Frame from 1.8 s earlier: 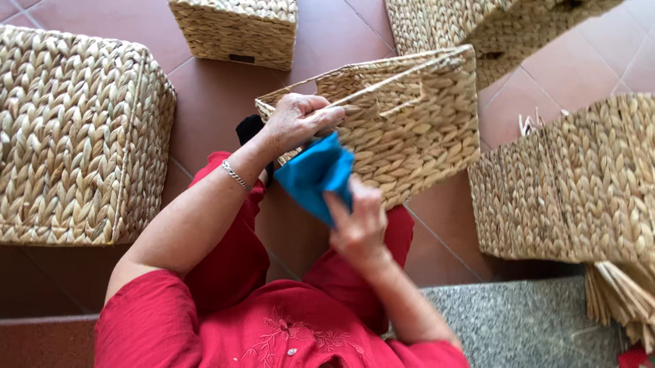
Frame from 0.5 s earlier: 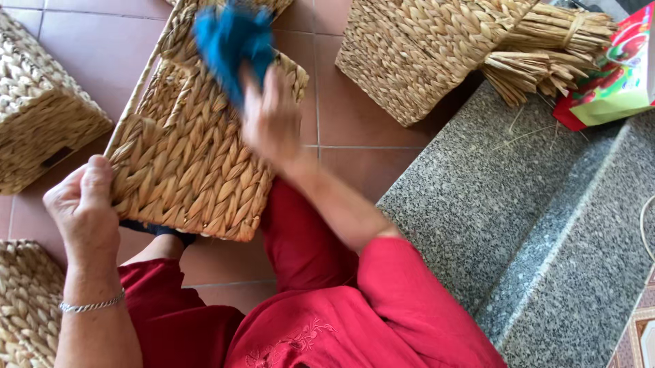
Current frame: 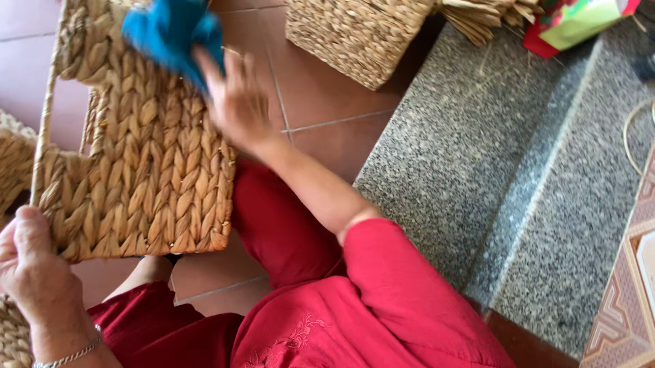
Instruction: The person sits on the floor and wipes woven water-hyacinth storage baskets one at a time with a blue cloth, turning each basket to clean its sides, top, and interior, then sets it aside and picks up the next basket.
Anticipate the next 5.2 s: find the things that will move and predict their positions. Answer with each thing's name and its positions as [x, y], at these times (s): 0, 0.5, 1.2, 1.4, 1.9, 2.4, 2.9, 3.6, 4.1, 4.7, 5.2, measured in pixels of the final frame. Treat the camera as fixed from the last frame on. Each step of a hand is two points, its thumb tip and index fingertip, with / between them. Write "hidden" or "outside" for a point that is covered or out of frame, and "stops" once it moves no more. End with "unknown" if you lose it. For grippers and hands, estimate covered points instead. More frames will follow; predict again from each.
woven water-hyacinth basket with cut-out handles: [138, 138] [138, 125] [153, 119] [146, 138] [146, 115] [131, 133] [150, 133] [150, 135] [148, 140] [135, 161] [35, 285]
blue cloth: [174, 36] [114, 241] [173, 207] [174, 110] [161, 206] [156, 0] [95, 58] [146, 119] [153, 178] [173, 17] [29, 177]
left hand: [29, 216]/[59, 226] [42, 232]/[59, 234] [44, 184]/[73, 209] [50, 181]/[77, 196] [37, 179]/[69, 199] [40, 169]/[59, 172] [37, 179]/[34, 178] [31, 186]/[62, 218] [23, 199]/[61, 221] [10, 257]/[40, 278] outside
right hand: [215, 90]/[197, 50] [180, 253]/[142, 245] [227, 224]/[190, 209] [238, 136]/[201, 116] [217, 216]/[179, 207] [175, 49]/[158, 3] [158, 82]/[123, 52] [221, 139]/[183, 123] [207, 198]/[178, 185] [188, 38]/[185, 19] [99, 234]/[63, 186]

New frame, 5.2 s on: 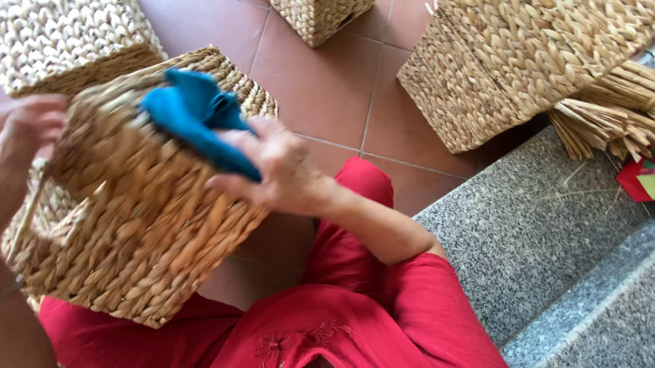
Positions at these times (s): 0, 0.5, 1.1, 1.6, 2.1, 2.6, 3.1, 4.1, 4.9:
woven water-hyacinth basket with cut-out handles: [138, 194] [172, 197] [294, 137] [288, 140] [297, 135] [288, 128] [271, 126] [247, 126] [254, 122]
blue cloth: [200, 118] [238, 106] [303, 101] [266, 90] [217, 228] [261, 82] [283, 30] [227, 63] [230, 81]
left hand: [47, 128]/[64, 122] [134, 131]/[143, 114] [209, 165]/[207, 153] [208, 181]/[216, 193] [205, 187]/[215, 205] [207, 173]/[218, 192] [205, 155]/[215, 164] [179, 133]/[188, 139] [185, 141]/[192, 148]
right hand: [216, 183]/[216, 135] [250, 135]/[252, 117] [311, 136]/[313, 117] [302, 111]/[289, 97] [262, 234]/[242, 227] [285, 109]/[271, 90] [308, 58]/[297, 51] [254, 89]/[243, 84] [262, 108]/[248, 103]

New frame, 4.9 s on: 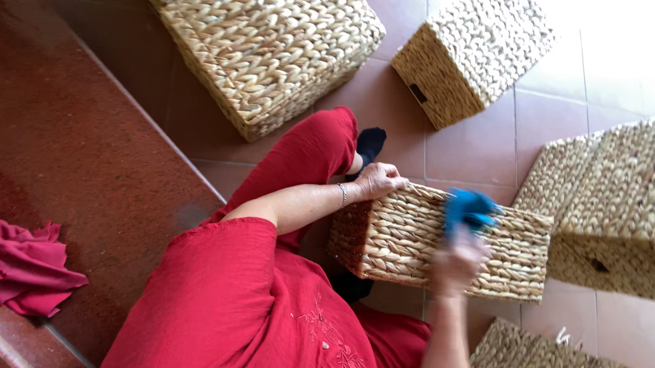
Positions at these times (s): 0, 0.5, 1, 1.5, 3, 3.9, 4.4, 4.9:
woven water-hyacinth basket with cut-out handles: [440, 240] [440, 246] [444, 248] [443, 261] [403, 259] [405, 262] [399, 258] [410, 259]
blue cloth: [469, 213] [521, 229] [389, 216] [459, 230] [504, 305] [474, 268] [410, 233] [439, 237]
left hand: [410, 183]/[399, 184] [407, 193]/[394, 199] [405, 190]/[391, 199] [389, 193]/[384, 202] [361, 193]/[346, 202] [358, 187]/[351, 198] [351, 184]/[346, 195] [355, 186]/[344, 195]
right hand: [451, 242]/[453, 229] [499, 244]/[510, 240] [399, 251]/[395, 231] [442, 261]/[447, 252] [502, 306]/[512, 296] [453, 290]/[462, 284] [406, 271]/[409, 262] [422, 272]/[427, 259]

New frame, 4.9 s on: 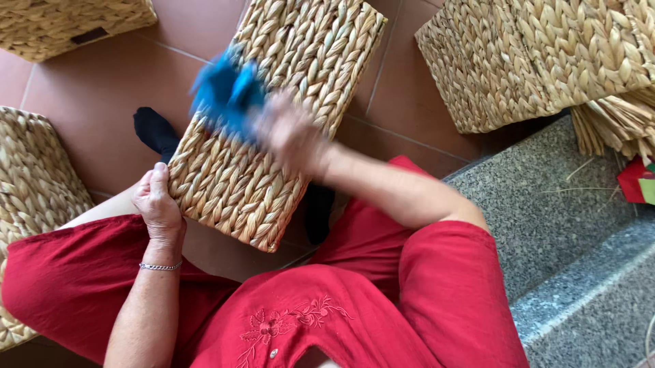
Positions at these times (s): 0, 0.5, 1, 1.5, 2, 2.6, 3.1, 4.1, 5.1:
woven water-hyacinth basket with cut-out handles: [276, 118] [278, 120] [282, 100] [285, 91] [275, 79] [271, 72] [253, 73] [261, 75] [279, 96]
blue cloth: [229, 94] [303, 1] [206, 213] outside [235, 52] [202, 187] outside [204, 111] [215, 210]
left hand: [160, 167]/[169, 184] [165, 162]/[175, 180] [168, 160]/[174, 178] [178, 145]/[190, 155] [178, 123]/[194, 135] [177, 109]/[191, 118] [164, 98]/[180, 108] [172, 111]/[173, 109] [160, 166]/[173, 176]
right hand: [272, 128]/[256, 118] [326, 34]/[318, 21] [246, 205]/[232, 200] [305, 44]/[296, 17] [280, 78]/[259, 67] [252, 177]/[219, 178] [285, 5]/outside [252, 123]/[226, 118] [262, 206]/[249, 200]

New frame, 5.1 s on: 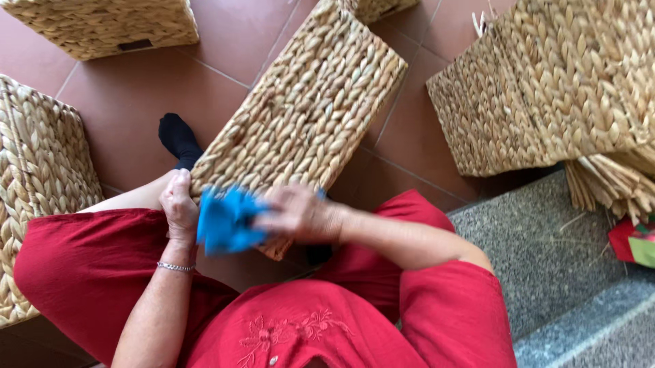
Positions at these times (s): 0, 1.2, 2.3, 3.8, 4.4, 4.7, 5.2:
woven water-hyacinth basket with cut-out handles: [302, 123] [295, 138] [278, 74] [275, 105] [276, 103] [268, 109] [273, 108]
blue cloth: [231, 220] [401, 82] [346, 7] outside [244, 49] outside [246, 6]
left hand: [182, 172]/[192, 183] [178, 180]/[184, 173] [197, 127]/[206, 135] [197, 111]/[212, 115] [188, 104]/[204, 107] [185, 114]/[199, 110] [182, 115]/[200, 117]
right hand: [276, 221]/[265, 214] [406, 59]/[415, 57] [361, 68]/[380, 46] outside [293, 74]/[284, 62] [325, 0]/outside [295, 33]/[262, 13]

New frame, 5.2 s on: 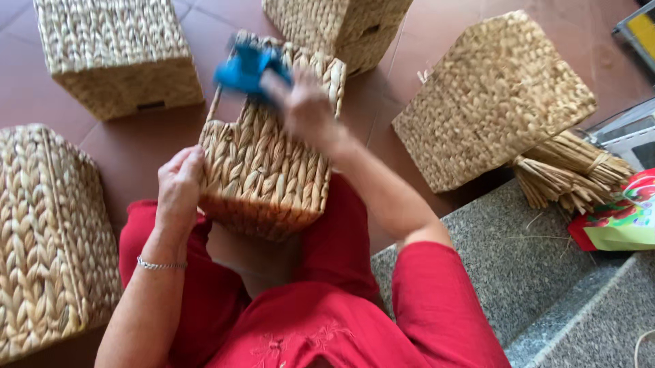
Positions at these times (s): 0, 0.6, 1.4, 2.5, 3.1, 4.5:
woven water-hyacinth basket with cut-out handles: [271, 143] [273, 123] [272, 131] [262, 139] [280, 140] [309, 156]
blue cloth: [251, 72] [216, 165] [269, 104] [279, 65] [303, 67] [406, 151]
left hand: [199, 151]/[212, 154] [185, 155]/[206, 160] [203, 146]/[215, 164] [183, 164]/[198, 179] [235, 187]/[237, 174] [289, 118]/[284, 131]
right hand: [286, 88]/[262, 75] [260, 181]/[245, 172] [306, 123]/[291, 111] [296, 92]/[291, 77] [309, 69]/[312, 51] [416, 128]/[408, 118]

